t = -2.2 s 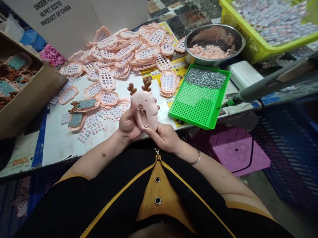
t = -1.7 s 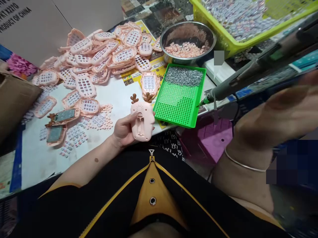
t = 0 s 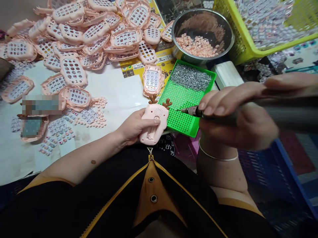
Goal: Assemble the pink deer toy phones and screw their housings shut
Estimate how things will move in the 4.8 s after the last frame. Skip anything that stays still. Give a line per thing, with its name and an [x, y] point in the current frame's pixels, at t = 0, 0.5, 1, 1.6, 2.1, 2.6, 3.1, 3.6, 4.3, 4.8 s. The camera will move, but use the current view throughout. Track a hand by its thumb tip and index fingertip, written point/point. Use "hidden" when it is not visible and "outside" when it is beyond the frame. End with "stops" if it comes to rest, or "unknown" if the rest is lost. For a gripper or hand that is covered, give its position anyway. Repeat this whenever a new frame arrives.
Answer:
pink deer toy phone with brown antlers: [154, 123] [154, 123] [155, 123] [156, 122] [156, 122] [157, 124] [154, 125] [154, 121] [156, 117] [155, 115]
grey electric screwdriver: [252, 107] [252, 117] [251, 123] [256, 90] [256, 98] [254, 114] [196, 116] [259, 103] [260, 87] hidden
left hand: [163, 122]/[161, 113] [164, 121]/[164, 113] [166, 121]/[165, 114] [166, 121]/[164, 113] [165, 120]/[164, 114] [167, 121]/[166, 114] [164, 124]/[162, 120] [164, 118]/[163, 111] [164, 111]/[160, 105] [164, 109]/[160, 102]

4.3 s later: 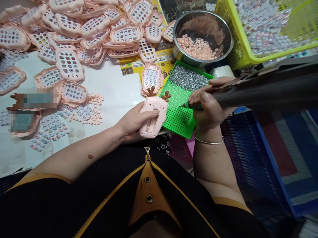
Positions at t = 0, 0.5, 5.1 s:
pink deer toy phone with brown antlers: [153, 116] [153, 115] [102, 148]
left hand: [162, 112]/[158, 105] [161, 109]/[158, 102] [92, 166]/[115, 135]

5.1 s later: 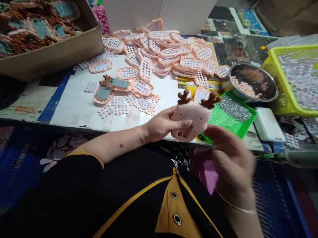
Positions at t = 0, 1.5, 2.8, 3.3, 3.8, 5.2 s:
pink antlered back housing with circuit board: [120, 84] [123, 81] [145, 105] [152, 104] [155, 114] [163, 112]
pink front shell with keypad: [201, 96] [201, 96] [202, 93] [165, 102] [174, 113] [176, 111]
left hand: [197, 124]/[196, 116] [125, 93]/[125, 75] [131, 87]/[155, 99] [141, 87]/[161, 99] [141, 95]/[166, 107] [173, 120]/[170, 111]

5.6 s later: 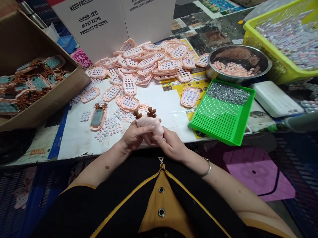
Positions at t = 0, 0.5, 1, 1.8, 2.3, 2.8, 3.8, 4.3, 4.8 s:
grey electric screwdriver: [301, 124] [301, 124] [301, 124] [301, 124] [301, 124] [306, 108] [315, 81] outside outside
pink antlered back housing with circuit board: [149, 127] [156, 127] [169, 120] [152, 116] [177, 115] [196, 123] [205, 121] stops
pink front shell with keypad: [151, 132] [156, 130] [170, 123] [153, 118] [177, 117] [196, 125] [205, 122] [203, 124] [204, 125]
left hand: [155, 126]/[157, 121] [155, 122]/[158, 117] [172, 128]/[171, 120] [146, 104]/[158, 101] [169, 100]/[181, 105] [204, 118]/[203, 116] [216, 112]/[212, 117] [214, 116]/[210, 116] [216, 118]/[213, 117]
right hand: [153, 138]/[151, 137] [159, 134]/[155, 133] [169, 127]/[156, 124] [153, 131]/[159, 136] [171, 128]/[171, 141] unknown

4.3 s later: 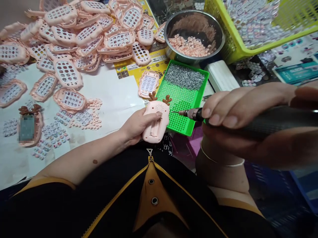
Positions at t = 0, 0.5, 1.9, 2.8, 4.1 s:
grey electric screwdriver: [244, 89] [247, 104] [251, 80] [252, 116] [260, 104]

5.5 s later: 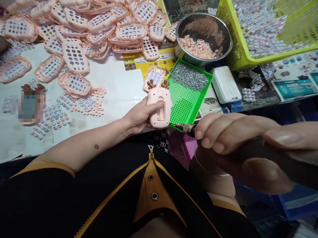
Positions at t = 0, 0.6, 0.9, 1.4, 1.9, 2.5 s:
grey electric screwdriver: hidden [252, 143] [247, 142] [244, 131] [247, 95] [242, 85]

